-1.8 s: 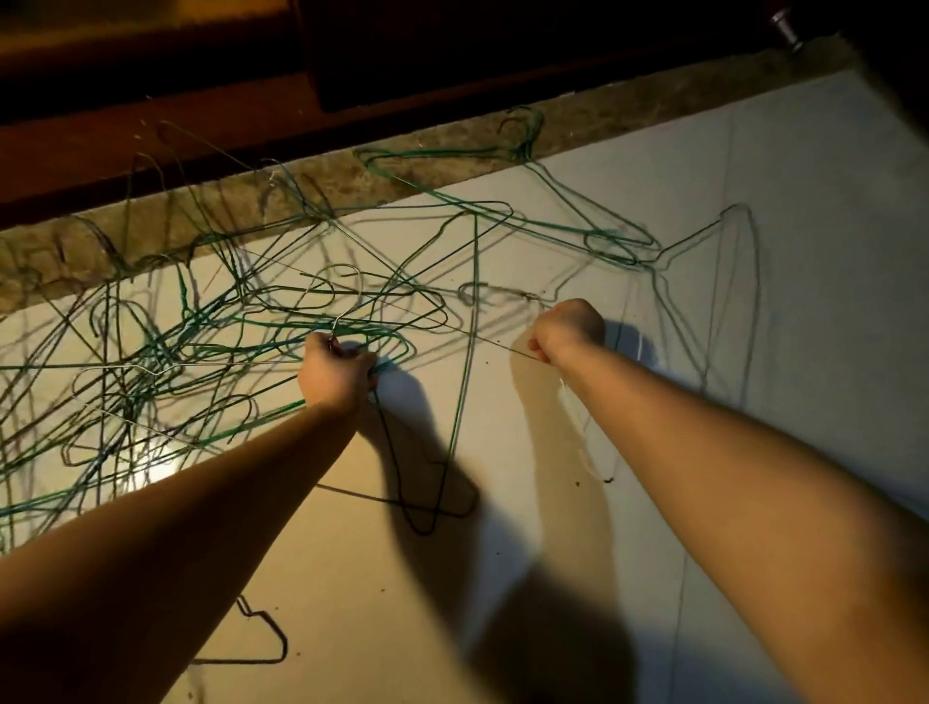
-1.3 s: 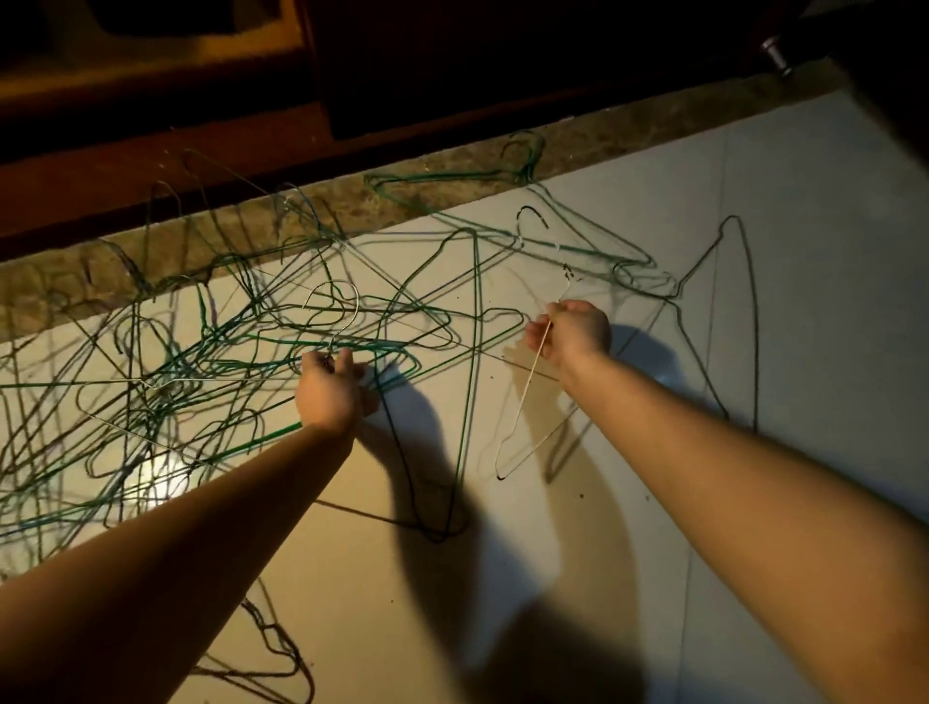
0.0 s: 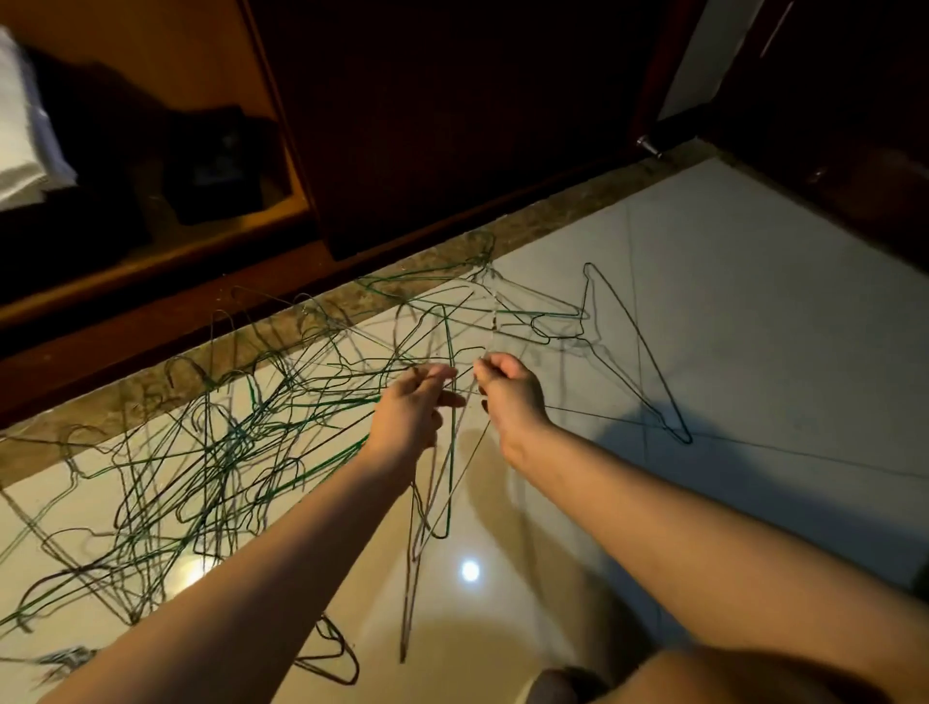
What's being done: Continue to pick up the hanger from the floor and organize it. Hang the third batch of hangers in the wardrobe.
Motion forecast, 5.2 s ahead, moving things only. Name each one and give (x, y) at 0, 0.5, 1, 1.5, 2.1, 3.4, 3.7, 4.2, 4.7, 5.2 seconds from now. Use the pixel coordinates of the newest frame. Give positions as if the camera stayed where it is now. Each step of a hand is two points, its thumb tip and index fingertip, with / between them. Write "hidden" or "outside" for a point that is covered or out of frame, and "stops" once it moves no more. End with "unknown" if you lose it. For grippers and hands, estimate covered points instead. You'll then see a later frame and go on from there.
brown wire hanger: (414, 501) (421, 480) (395, 470) (411, 470) (415, 469) (9, 334) outside outside outside hidden
white wire hanger: (486, 406) (480, 391) (452, 414) (450, 409) (455, 419) (22, 341) outside outside outside hidden
white wire hanger: (595, 341) (595, 341) (550, 348) (542, 352) (524, 387) (139, 187) outside hidden outside hidden
dark green wire hanger: (627, 348) (627, 348) (627, 348) (599, 334) (582, 312) (345, 83) (345, 83) hidden hidden hidden
bundle of multicolored hangers: (61, 662) (61, 662) (61, 662) (61, 662) (61, 662) (61, 662) (61, 662) (61, 662) (61, 662) outside
left hand: (439, 369)/(457, 370) (470, 386)/(478, 363) (430, 385)/(447, 364) (431, 372)/(448, 349) (455, 374)/(475, 353) (21, 279)/(32, 255) outside outside outside outside
right hand: (475, 362)/(470, 361) (490, 371)/(484, 370) (545, 362)/(542, 342) (535, 356)/(552, 365) (552, 366)/(552, 355) (210, 210)/(218, 237) outside outside outside outside

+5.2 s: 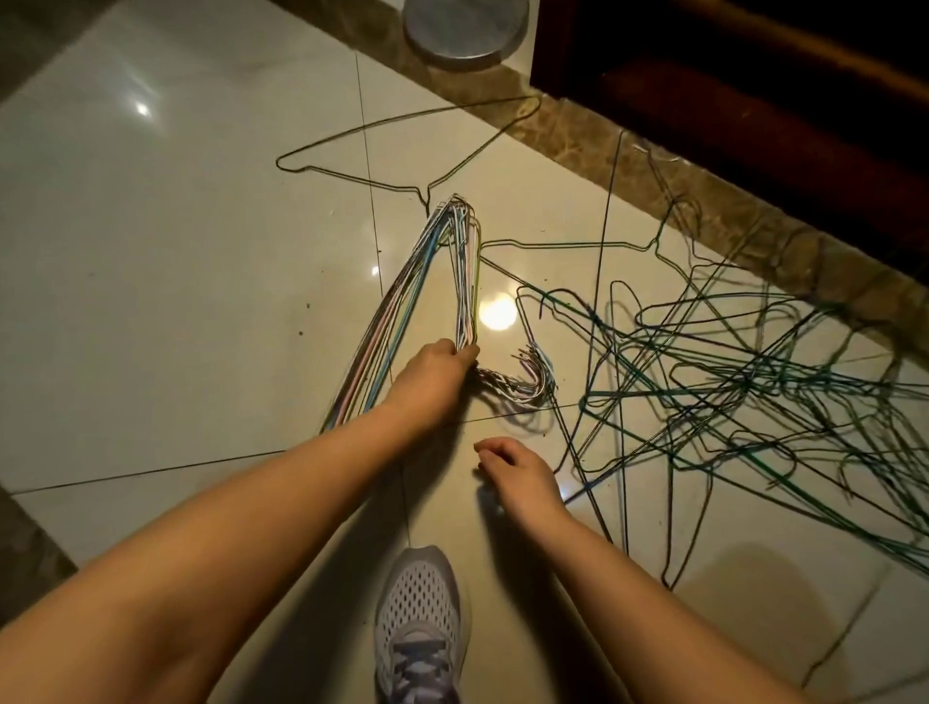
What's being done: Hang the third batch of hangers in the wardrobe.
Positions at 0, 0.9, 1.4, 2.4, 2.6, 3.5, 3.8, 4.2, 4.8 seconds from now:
bundle of multicolored hangers: (414, 348) (402, 350) (360, 93) hidden hidden hidden hidden hidden hidden
left hand: (466, 370)/(477, 337) (434, 373)/(454, 343) (444, 82)/(445, 28) unknown
right hand: (479, 450)/(469, 448) (500, 419)/(488, 412) (617, 7)/outside unknown

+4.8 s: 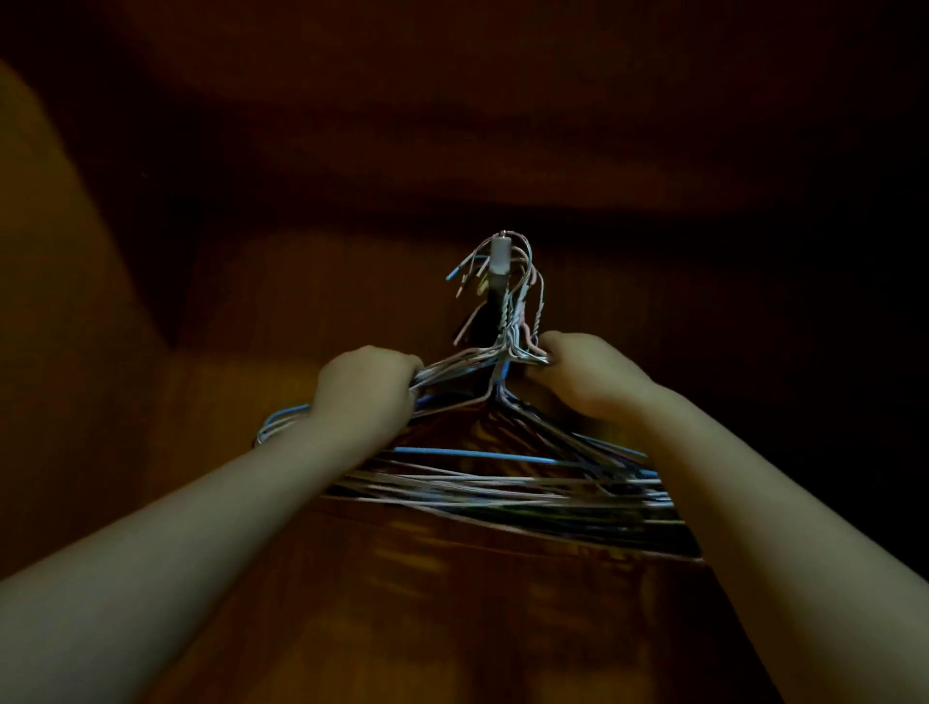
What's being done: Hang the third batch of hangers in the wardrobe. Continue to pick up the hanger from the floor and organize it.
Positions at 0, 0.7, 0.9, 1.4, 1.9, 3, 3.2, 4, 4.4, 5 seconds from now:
bundle of multicolored hangers: (486, 435) (472, 471) (469, 473) (468, 478) (467, 474) hidden hidden hidden hidden hidden
left hand: (419, 370)/(424, 366) (425, 407)/(428, 371) (446, 396)/(428, 398) (478, 408)/(465, 386) (459, 414)/(447, 382) unknown
right hand: (526, 363)/(533, 370) (502, 425)/(505, 378) (479, 348)/(520, 289) (500, 313)/(465, 290) (491, 325)/(510, 283) unknown

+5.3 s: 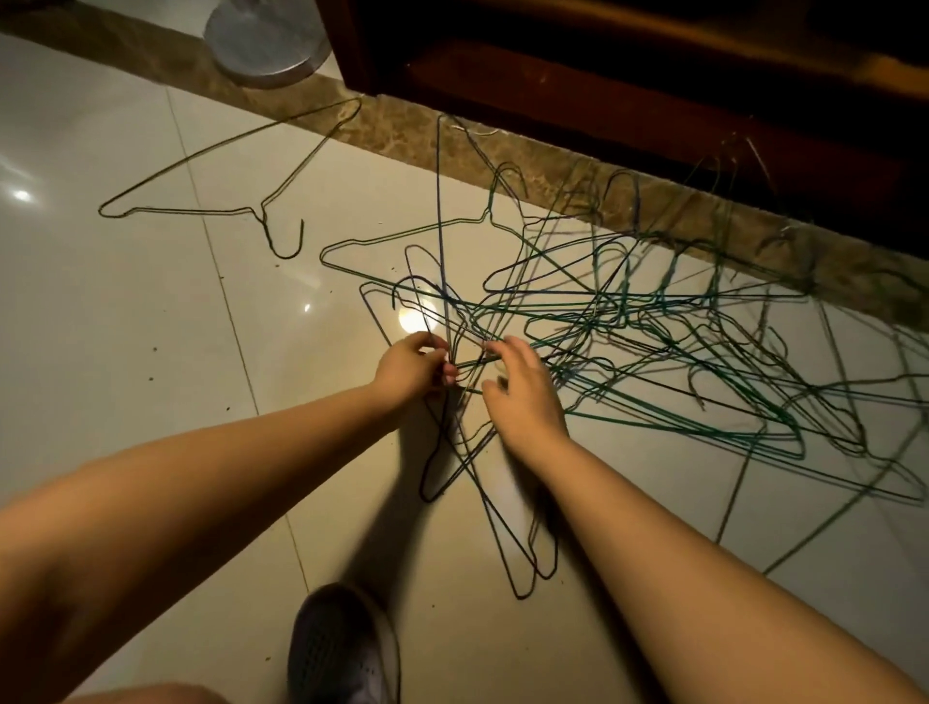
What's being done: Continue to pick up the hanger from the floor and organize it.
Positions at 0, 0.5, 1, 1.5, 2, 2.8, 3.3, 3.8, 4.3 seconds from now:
blue wire hanger: (501, 457) (520, 437) (566, 471) (581, 452) (590, 462) (584, 462) (583, 470) (584, 502) (603, 498)
green wire hanger: hidden (635, 400) (635, 400) (635, 400) (635, 400) (635, 400) (635, 400) (647, 408) (663, 415)
left hand: (440, 349)/(449, 348) (452, 324)/(433, 298) (541, 364)/(531, 364) (534, 437)/(545, 442) (529, 441)/(543, 448) (542, 475)/(558, 480) (550, 391)/(553, 371) (559, 403)/(561, 374) (584, 415)/(570, 374)
right hand: (487, 376)/(485, 340) (555, 398)/(547, 395) (601, 422)/(592, 415) (638, 412)/(626, 404) (643, 447)/(641, 443) (605, 421)/(617, 412) (598, 430)/(602, 418) (608, 461)/(613, 446) (614, 444)/(625, 438)

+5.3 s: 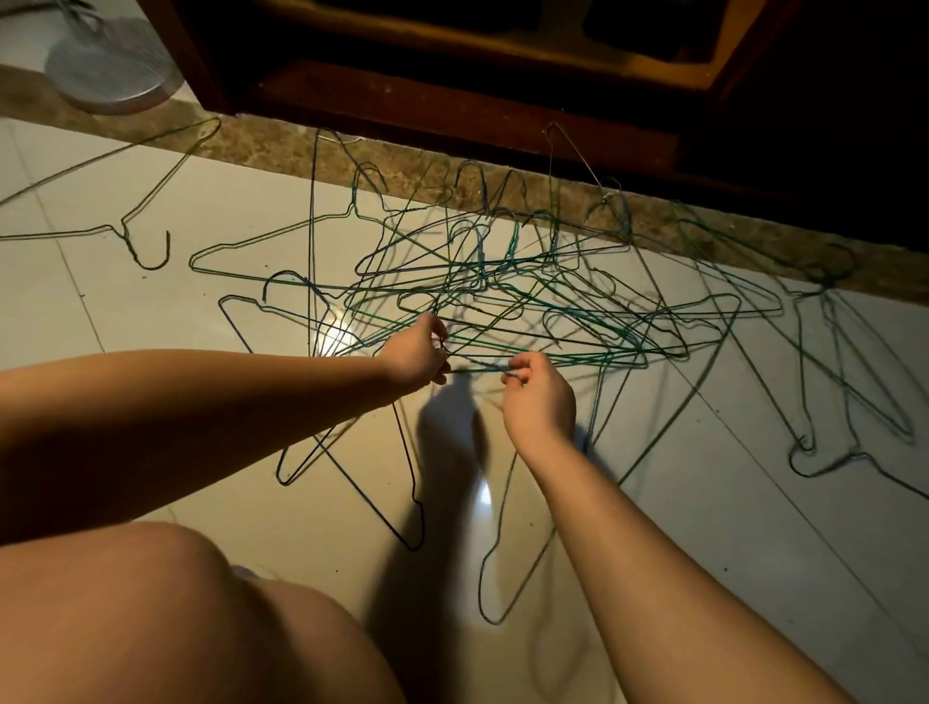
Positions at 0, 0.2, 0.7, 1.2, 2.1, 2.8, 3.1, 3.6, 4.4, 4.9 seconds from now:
blue wire hanger: (559, 457) (576, 465) (594, 461) (624, 422) (751, 167) (673, 196) (611, 226) (525, 175) (369, 258) (352, 261)
green wire hanger: (508, 344) (507, 344) (515, 346) (521, 328) (482, 149) (492, 212) (508, 231) (484, 193) (341, 240) (303, 244)
left hand: (443, 346)/(444, 333) (444, 348)/(440, 334) (471, 357)/(465, 375) (469, 325)/(470, 342) (298, 225)/(309, 238) (261, 243)/(273, 261) (263, 233)/(276, 255) (254, 194)/(265, 216) (326, 167)/(339, 134) (293, 155)/(275, 133)
right hand: (519, 375)/(511, 360) (536, 390)/(531, 379) (547, 380)/(535, 365) (582, 328)/(564, 327) (779, 20)/(746, 18) (679, 76)/(677, 62) (579, 117)/(565, 139) (518, 84)/(489, 72) (317, 148)/(292, 146) (291, 141)/(280, 138)

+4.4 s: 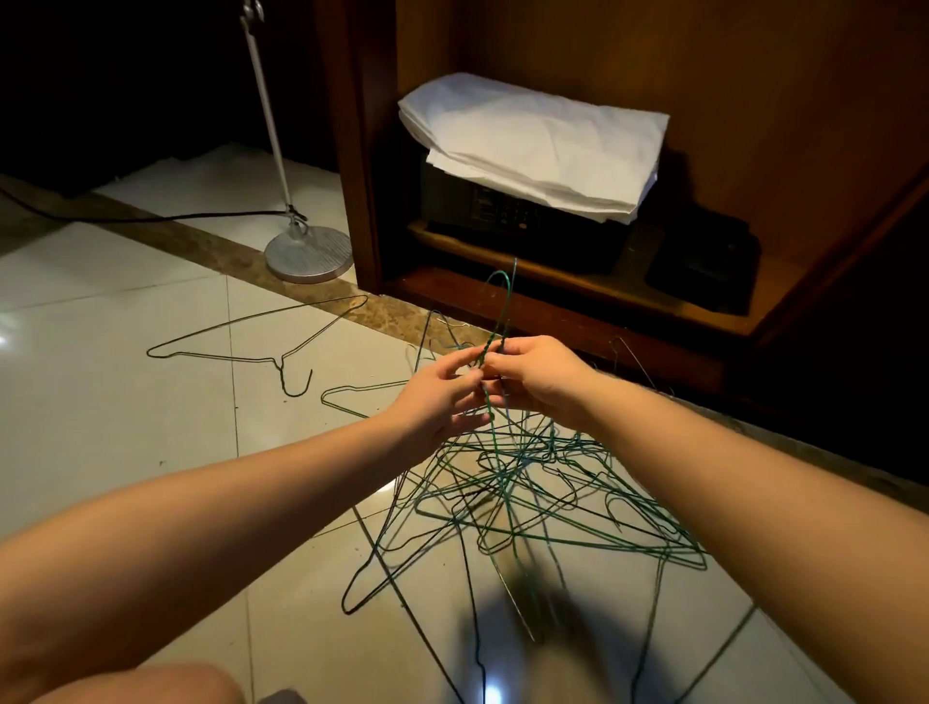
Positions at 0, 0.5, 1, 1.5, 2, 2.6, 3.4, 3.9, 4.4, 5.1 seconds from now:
blue wire hanger: (501, 435) (477, 430) (411, 393) (293, 398) (223, 434) (231, 372) (298, 375) (395, 417) (802, 617) (821, 647)
green wire hanger: (486, 421) (456, 416) (396, 379) (291, 399) (218, 426) (217, 363) (285, 363) (392, 408) (789, 582) (819, 626)
olive green wire hanger: (266, 334) (266, 334) (266, 334) (266, 334) (273, 336) (279, 313) (367, 347) (437, 419) (693, 557) (749, 635)
left hand: (484, 371)/(494, 350) (464, 360)/(459, 347) (399, 329)/(413, 311) (278, 341)/(287, 332) (209, 376)/(216, 366) (215, 322)/(220, 311) (307, 306)/(313, 292) (455, 315)/(455, 277) (858, 462)/(866, 432) (842, 544)/(878, 538)
right hand: (482, 359)/(468, 357) (459, 347)/(448, 341) (405, 319)/(396, 313) (302, 330)/(294, 329) (297, 397)/(301, 390) (285, 292)/(300, 298) (327, 229)/(319, 215) (446, 205)/(437, 181) outside outside

